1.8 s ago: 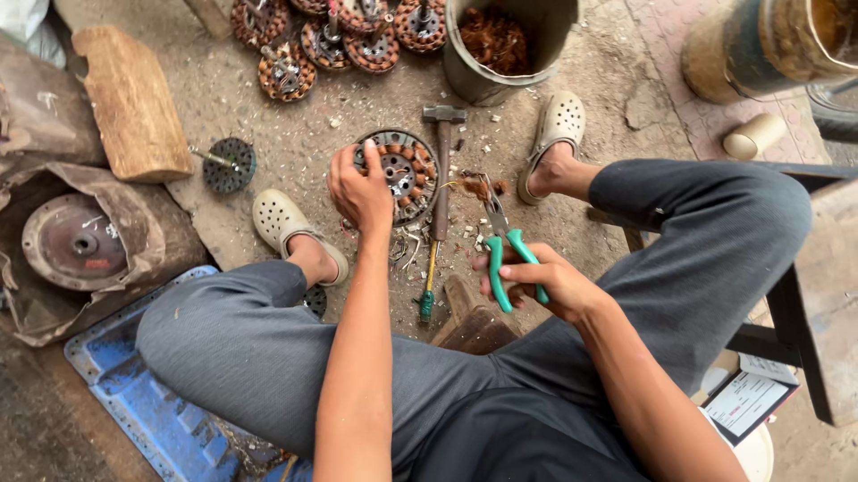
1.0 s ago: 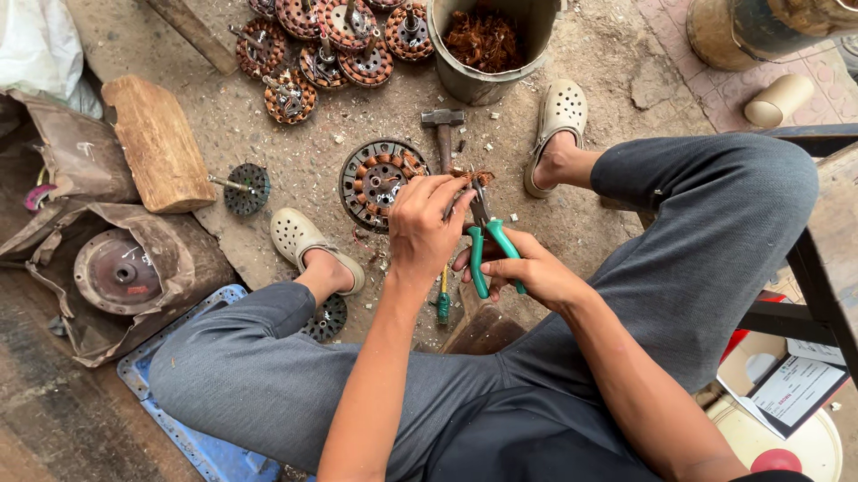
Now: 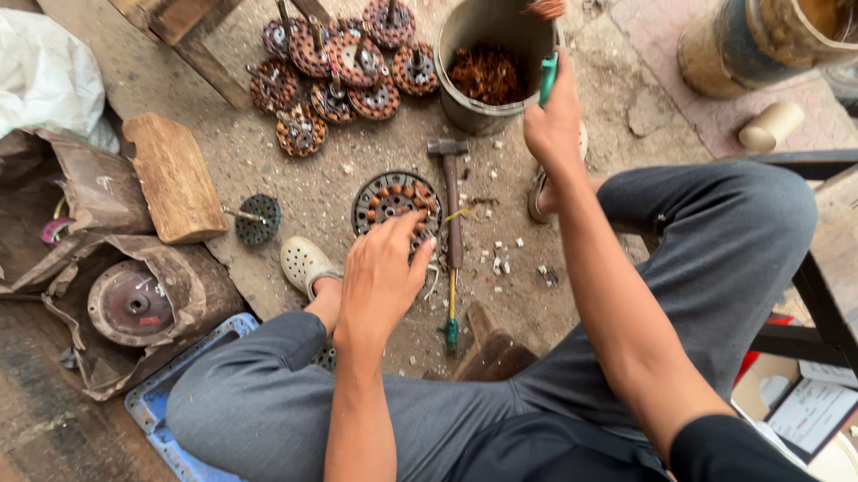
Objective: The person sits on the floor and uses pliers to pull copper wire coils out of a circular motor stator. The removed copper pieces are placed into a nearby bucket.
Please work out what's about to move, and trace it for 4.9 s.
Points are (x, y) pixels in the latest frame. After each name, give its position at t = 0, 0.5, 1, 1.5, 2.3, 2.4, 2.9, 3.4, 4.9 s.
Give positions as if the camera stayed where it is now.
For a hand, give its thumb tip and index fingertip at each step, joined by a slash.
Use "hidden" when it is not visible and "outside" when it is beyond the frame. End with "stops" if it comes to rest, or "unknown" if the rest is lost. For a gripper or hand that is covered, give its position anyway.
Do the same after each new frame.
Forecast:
green-handled pliers: (550, 70) (491, 204) (499, 169) (475, 230) (474, 207) (477, 208) (465, 199) (446, 264) (461, 254)
left hand: (428, 242)/(416, 215) (400, 234)/(388, 211) (404, 219)/(379, 215) (400, 213)/(387, 220) (399, 222)/(393, 217) (397, 218)/(392, 215) (405, 216)/(393, 210) (392, 211)/(385, 192) (403, 197)/(371, 180)
right hand: (537, 107)/(550, 64) (503, 215)/(495, 200) (505, 207)/(498, 146) (496, 254)/(466, 218) (508, 212)/(481, 205) (500, 214)/(476, 206) (488, 200)/(475, 194) (458, 277)/(443, 266) (467, 249)/(462, 266)

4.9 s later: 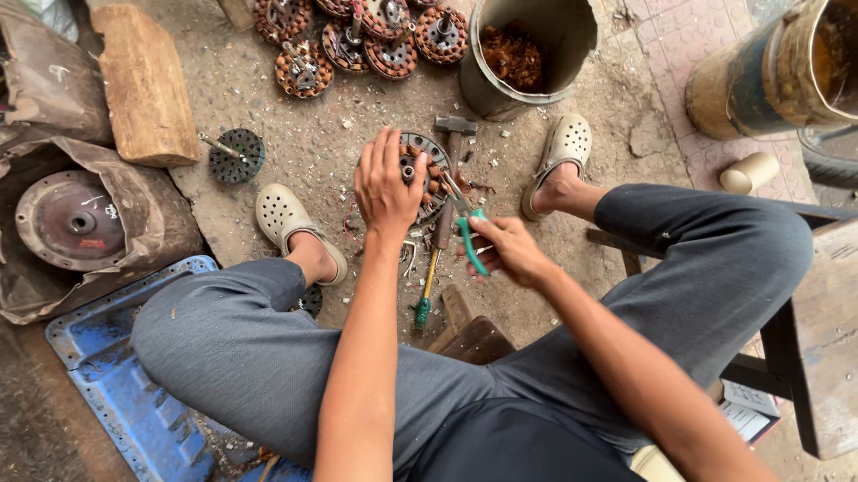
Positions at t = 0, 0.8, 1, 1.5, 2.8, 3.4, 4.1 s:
green-handled pliers: (469, 222) (490, 279) (519, 261) (522, 244) (519, 246) (544, 235) (557, 211)
circular motor stator with copper coils: (416, 175) (425, 165) (418, 169) (460, 163) stops
copper wire coil: (437, 175) (459, 216) (505, 200) (519, 185) (502, 211) (489, 185) (517, 181)
left hand: (424, 152)/(394, 129) (420, 155)/(407, 129) (419, 149)/(397, 124) (459, 177)/(453, 150) (494, 194)/(499, 182) (469, 172)/(467, 155) (505, 195)/(499, 173)
right hand: (477, 218)/(467, 235) (491, 273)/(470, 283) (525, 271)/(504, 270) (516, 263)/(502, 248) (515, 266)/(535, 214) (523, 255)/(535, 220) (520, 212)/(535, 187)

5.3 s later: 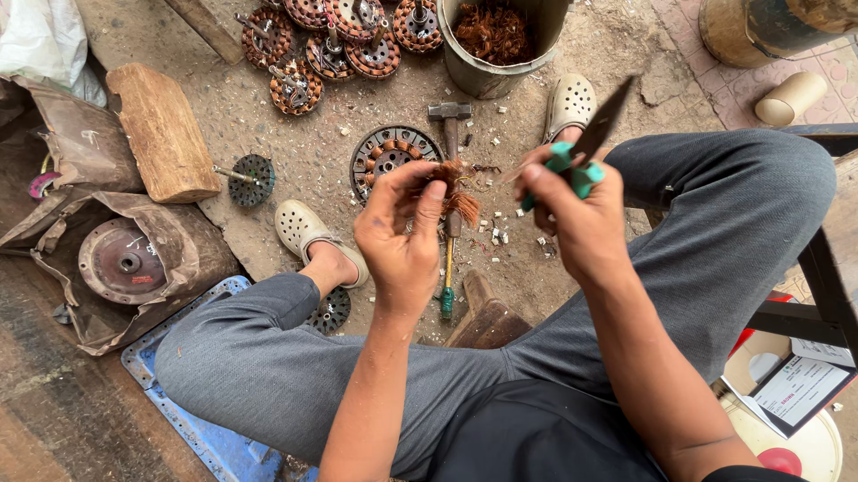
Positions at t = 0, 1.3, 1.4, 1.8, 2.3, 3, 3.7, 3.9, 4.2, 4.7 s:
green-handled pliers: (574, 158) (555, 273) (556, 273) (553, 272) (495, 257) (487, 233) (490, 230) (480, 228) (486, 212) (478, 204)
circular motor stator with copper coils: (397, 167) (397, 195) (396, 195) (393, 200) (410, 192) (416, 183) (419, 184) (422, 181) stops
left hand: (441, 185)/(434, 168) (356, 158)/(380, 178) (363, 153)/(377, 185) (377, 154)/(393, 189) (379, 148)/(351, 146) (370, 151)/(370, 142) stops
right hand: (533, 173)/(526, 175) (553, 294)/(556, 279) (552, 293)/(555, 278) (550, 292)/(556, 279) (503, 285)/(492, 241) (488, 257)/(485, 226) (496, 250)/(498, 236) (489, 241)/(483, 232) (504, 229)/(511, 223) (504, 225)/(494, 195)

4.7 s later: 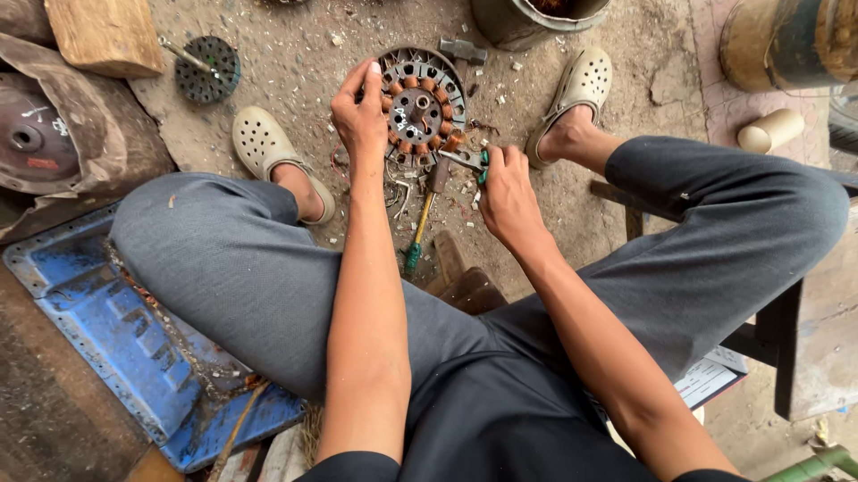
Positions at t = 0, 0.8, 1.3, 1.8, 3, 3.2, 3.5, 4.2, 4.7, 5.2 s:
green-handled pliers: (473, 162) (464, 160) (498, 202) (576, 80) (486, 175) (487, 175) (461, 204) (491, 170) (516, 196) (503, 141)
copper wire coil: (454, 141) (453, 137) (491, 150) (615, 31) hidden hidden hidden hidden hidden hidden
right hand: (493, 190)/(493, 155) (450, 176)/(467, 176) (480, 197)/(468, 203) (543, 132)/(543, 83) (494, 207)/(471, 155) (511, 202)/(473, 156) (477, 215)/(458, 172) (513, 198)/(474, 146) (534, 224)/(497, 168) (523, 171)/(485, 121)

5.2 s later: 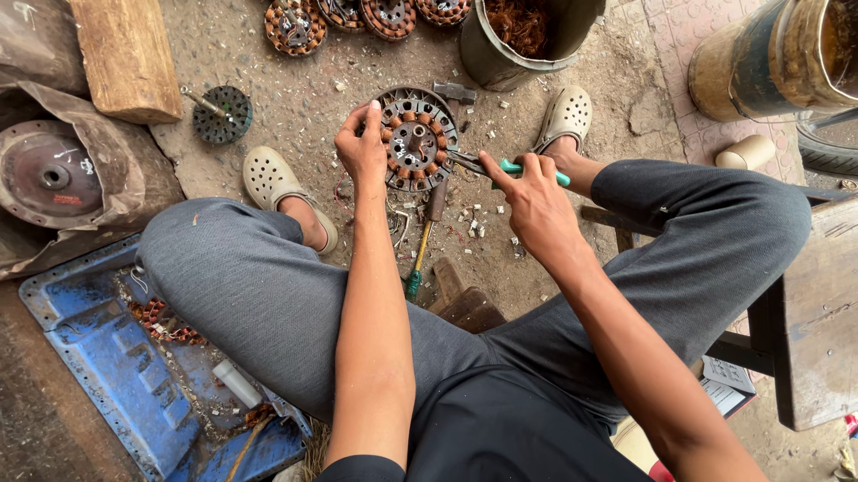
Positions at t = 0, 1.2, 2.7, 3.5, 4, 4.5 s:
green-handled pliers: (499, 167) (496, 179) (493, 127) (531, 201) (500, 205) (493, 209)
circular motor stator with copper coils: (414, 145) (414, 144) (411, 134) (426, 127) (423, 138) (428, 141)
left hand: (372, 106)/(374, 108) (373, 105)/(374, 107) (380, 109)/(383, 104) (424, 113)/(412, 107) (403, 109)/(411, 112) (413, 108)/(419, 112)
right hand: (519, 194)/(482, 150) (518, 203)/(480, 159) (476, 168)/(474, 150) (521, 219)/(524, 171) (494, 222)/(491, 187) (494, 232)/(490, 205)

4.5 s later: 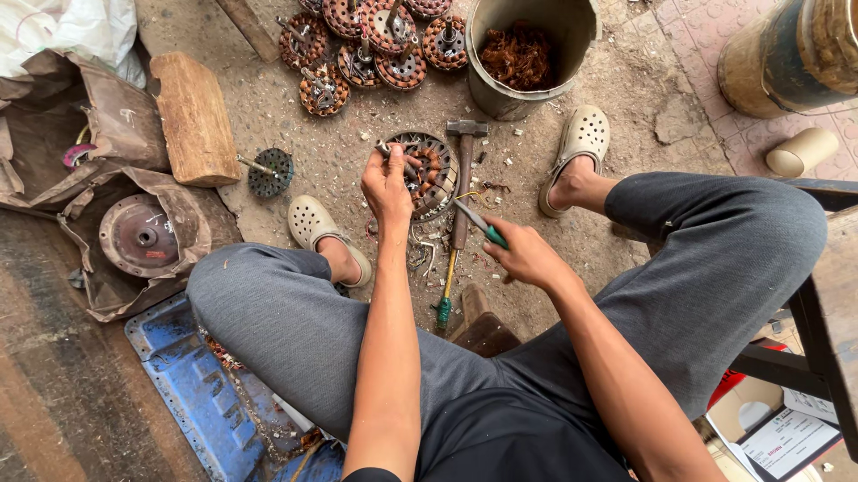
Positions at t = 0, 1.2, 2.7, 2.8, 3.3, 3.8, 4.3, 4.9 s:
green-handled pliers: (485, 229) (490, 175) (481, 176) (480, 174) (484, 169) (522, 169) (478, 195) (470, 189)
circular motor stator with copper coils: (416, 173) (408, 169) (403, 167) stops
left hand: (396, 146)/(404, 148) (417, 163)/(409, 147) stops
right hand: (487, 251)/(484, 225) (495, 199)/(480, 161) (486, 193)/(473, 156) (493, 187)/(471, 152) (502, 173)/(471, 151) (522, 190)/(506, 163) (484, 215)/(467, 177) (491, 203)/(473, 170)

